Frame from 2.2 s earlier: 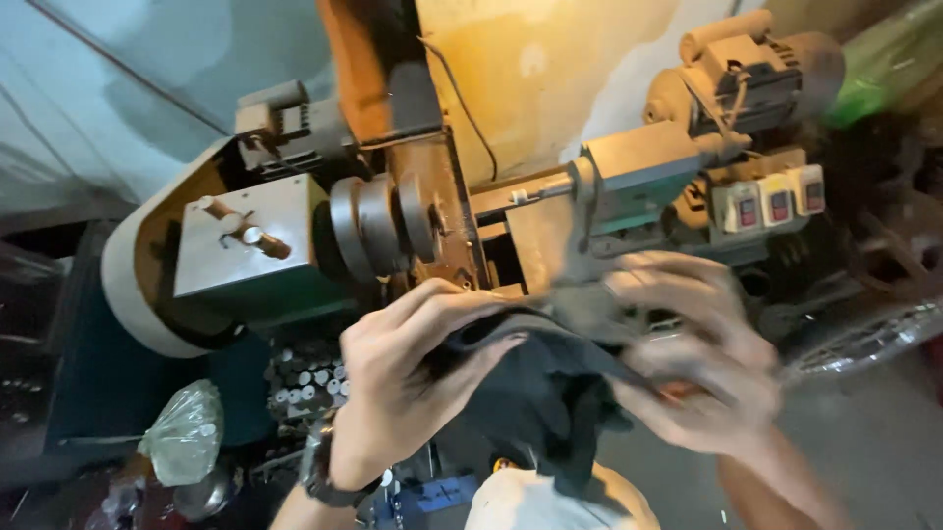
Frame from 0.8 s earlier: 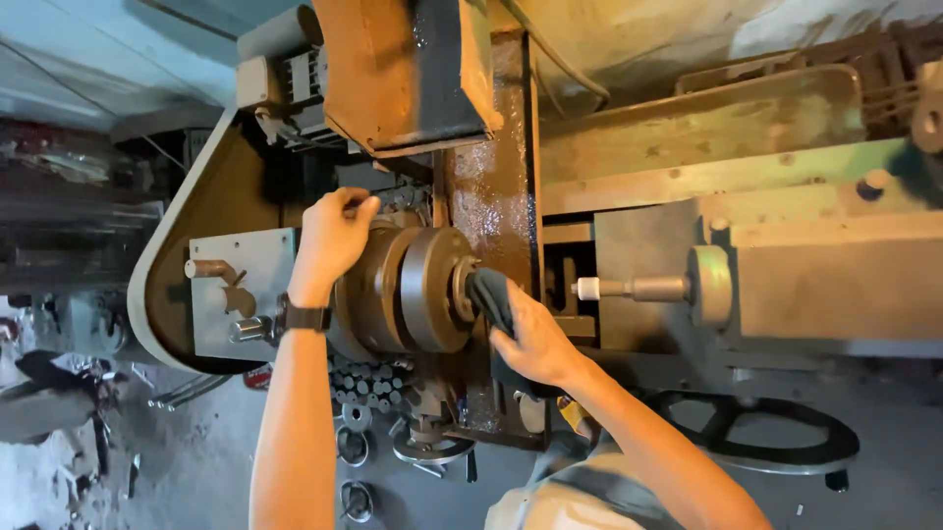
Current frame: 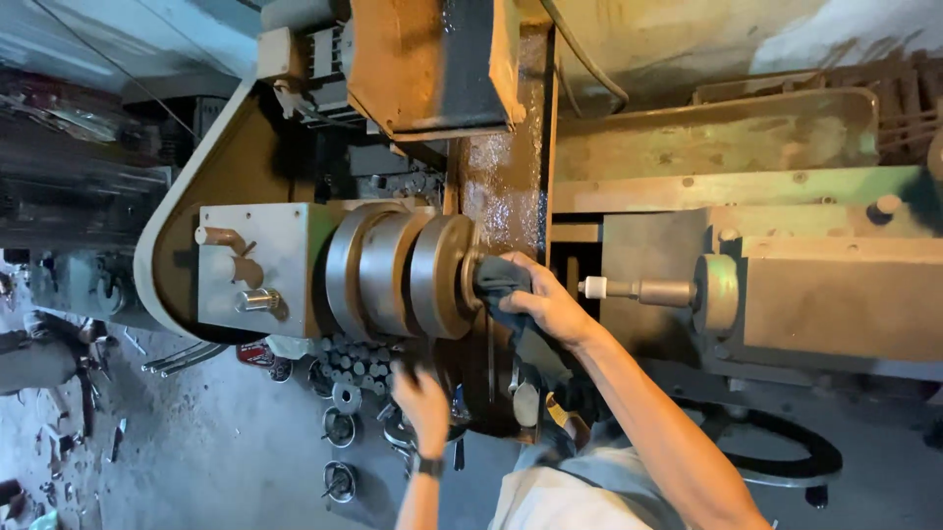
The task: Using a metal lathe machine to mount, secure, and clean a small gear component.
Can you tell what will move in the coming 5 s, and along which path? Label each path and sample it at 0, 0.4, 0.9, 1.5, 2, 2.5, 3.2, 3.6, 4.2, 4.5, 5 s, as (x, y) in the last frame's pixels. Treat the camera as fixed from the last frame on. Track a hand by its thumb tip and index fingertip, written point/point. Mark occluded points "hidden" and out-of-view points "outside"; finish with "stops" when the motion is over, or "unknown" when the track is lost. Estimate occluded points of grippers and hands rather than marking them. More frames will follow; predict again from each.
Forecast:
dark grey cloth rag: (519, 309) (525, 321) (674, 376) (721, 441) (636, 414) (572, 369) (552, 331) (557, 323) (563, 328) (631, 444) (354, 393)
round steel lathe chuck: (410, 274) (410, 274) (410, 274) (410, 274) (410, 274) (410, 274) (437, 261) stops
left hand: (418, 362)/(396, 358) (472, 428)/(466, 409) (585, 416)/(585, 409) (572, 428)/(572, 409) (645, 486)/(646, 445) (538, 358)/(540, 334) (397, 198)/(382, 194) (399, 208)/(383, 206) (533, 411)/(505, 378) (566, 451)/(555, 398) (380, 417)/(347, 388)
right hand: (500, 312)/(489, 274) (520, 315)/(502, 284) (727, 405)/(706, 334) (851, 510)/(879, 482) (664, 494)/(692, 433) (686, 488)/(715, 486) (543, 315)/(558, 243) (530, 296)/(517, 236) (568, 290)/(558, 252) (626, 476)/(633, 385) (353, 460)/(322, 432)

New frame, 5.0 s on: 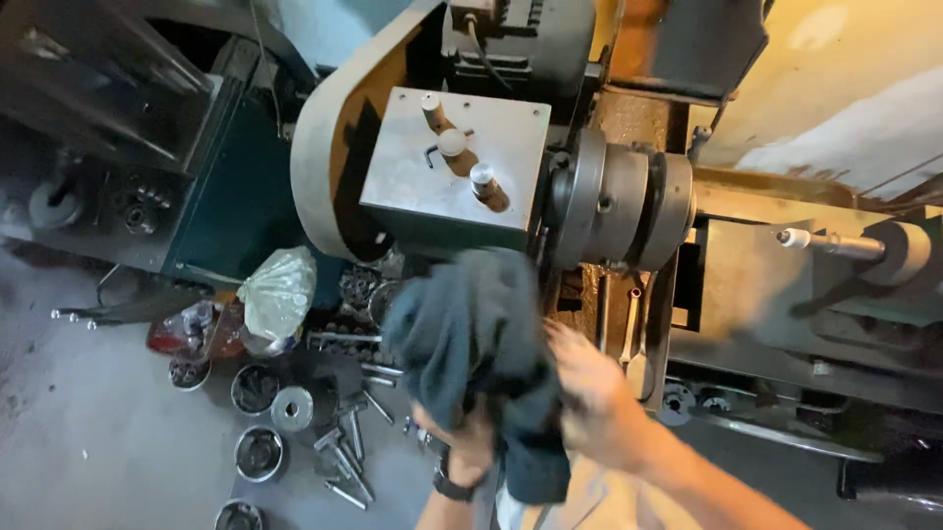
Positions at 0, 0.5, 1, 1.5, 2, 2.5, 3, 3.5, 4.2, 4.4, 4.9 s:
dark grey cloth rag: (479, 361) (470, 320) (642, 300) stops
small shiny steel gear: (483, 180) (509, 199) (726, 260) (735, 262) (710, 233) (708, 235) (710, 232) (704, 226) stops
round steel lathe chuck: (626, 206) (626, 206) (626, 206) (627, 231) (618, 238) (625, 238) (623, 238) (607, 240) (602, 239) (600, 234) (613, 219)
left hand: (513, 386)/(482, 349) (503, 334)/(465, 300) (690, 287)/(703, 243) (639, 182)/(642, 156) (620, 184)/(619, 173) (623, 184)/(627, 171) (621, 189)/(625, 174) (606, 220)/(587, 180) (604, 220)/(587, 180) (609, 217)/(588, 179) (616, 187)/(597, 153)
right hand: (553, 399)/(530, 360) (512, 217)/(504, 189) (713, 288)/(701, 254) (721, 283)/(715, 264) (703, 247)/(700, 234) (703, 249)/(697, 231) (703, 245)/(699, 228) (708, 197)/(678, 186) (691, 159)/(629, 189) (692, 160)/(630, 190) (688, 183)/(684, 179)

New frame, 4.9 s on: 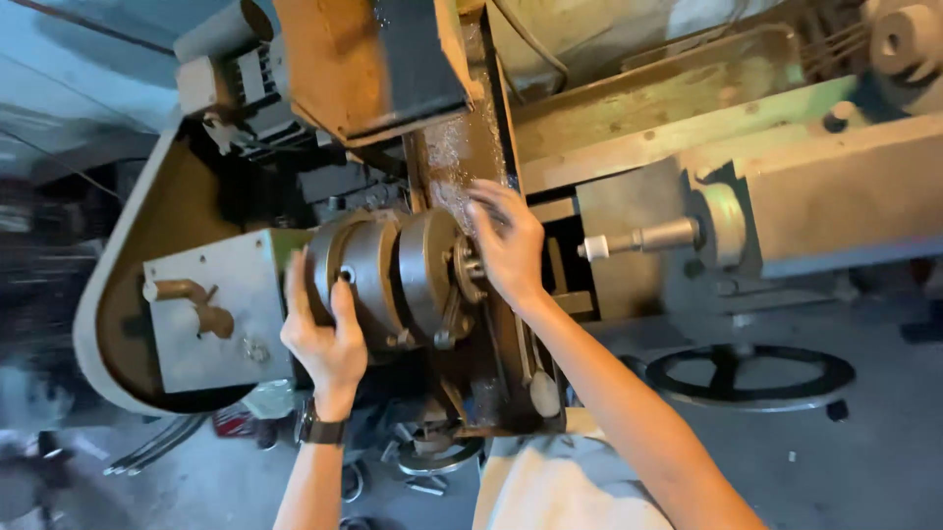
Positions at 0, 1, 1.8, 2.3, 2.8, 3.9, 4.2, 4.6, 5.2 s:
small shiny steel gear: (473, 268) (473, 268) (473, 268) hidden hidden (414, 388) (453, 383) (482, 375) (405, 438)
round steel lathe chuck: (395, 280) (382, 273) (405, 270) (401, 236) (379, 242) (390, 308) stops
brown sandpaper strip: hidden hidden (491, 421) (469, 368) (455, 360) hidden hidden hidden hidden
left hand: (339, 282)/(303, 255) (337, 264)/(299, 233) (342, 231)/(311, 207) (526, 213)/(521, 203) (496, 227)/(500, 222) (417, 393)/(413, 363) (453, 393)/(444, 366) (489, 394)/(471, 368) (415, 448)/(406, 420)
right hand: (469, 211)/(467, 205) (522, 369)/(542, 363) (521, 466)/(497, 455) (470, 390)/(467, 368) (461, 388)/(453, 368) (516, 343)/(521, 318) (500, 287)/(490, 266) (524, 296)/(519, 290) (461, 401)/(453, 375)

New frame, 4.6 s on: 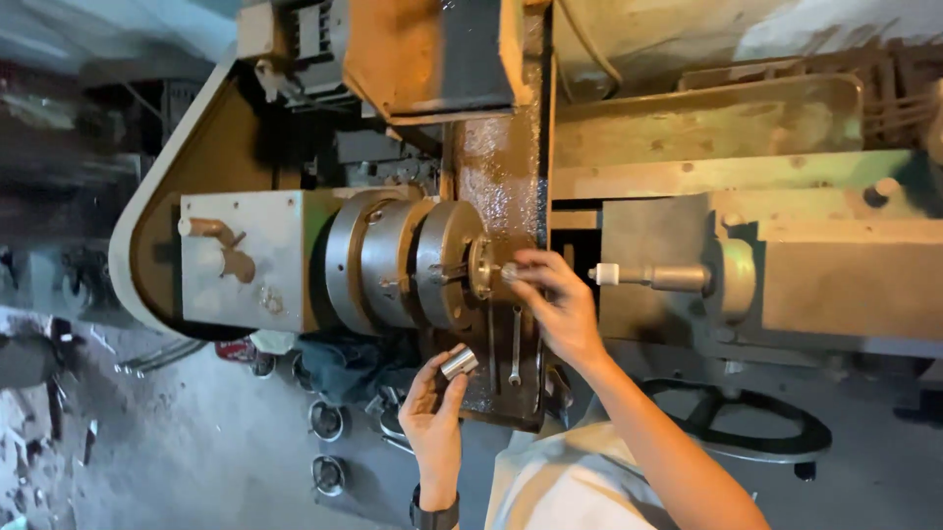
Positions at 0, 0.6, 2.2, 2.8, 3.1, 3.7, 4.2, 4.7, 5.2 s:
small shiny steel gear: (458, 364) (381, 407) hidden hidden hidden (278, 266) stops
brown sandpaper strip: hidden hidden (517, 443) (749, 504) (711, 491) (674, 492) (563, 454) (562, 338) (559, 339)
left hand: (463, 382)/(450, 354) (384, 420)/(379, 393) (536, 449)/(546, 422) (752, 524)/(769, 498) (709, 509)/(721, 484) (650, 474)/(657, 475) (488, 412)/(504, 409) (515, 382)/(497, 378) (486, 359)/(488, 365)
right hand: (511, 295)/(508, 288) (435, 384)/(431, 358) (788, 414)/(873, 417) (843, 428)/(860, 413) (801, 408)/(791, 395) (673, 452)/(654, 449) (553, 410)/(556, 402) (554, 337)/(559, 330) (527, 339)/(535, 339)

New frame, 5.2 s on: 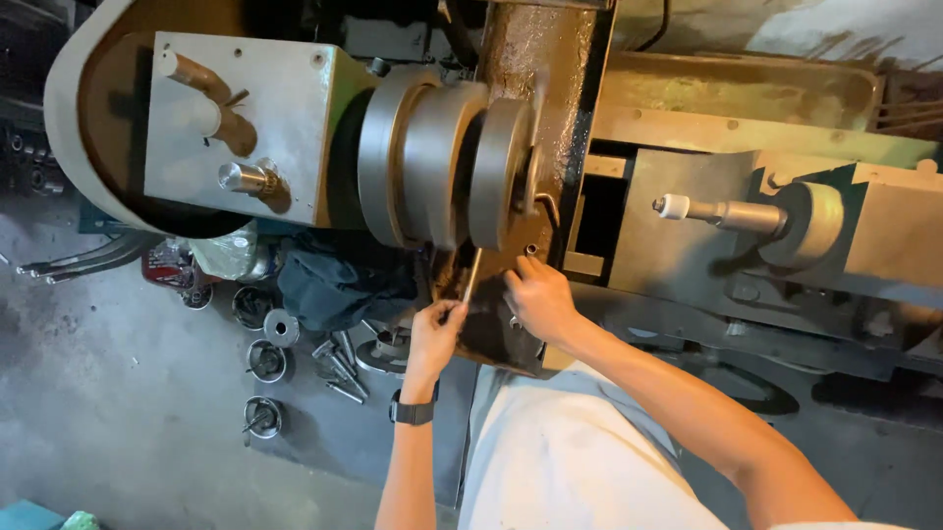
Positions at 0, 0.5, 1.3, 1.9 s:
thin steel rod: (471, 277) (481, 275) (481, 313) (481, 313)
brown sandpaper strip: (541, 281) (537, 282) (458, 236) (447, 239)
left hand: (464, 307)/(467, 312) (477, 321)/(471, 321) (192, 286)/(128, 262) (208, 261)/(133, 231)
right hand: (507, 282)/(516, 282) (522, 288)/(529, 283) (475, 244)/(463, 238) (472, 264)/(444, 245)

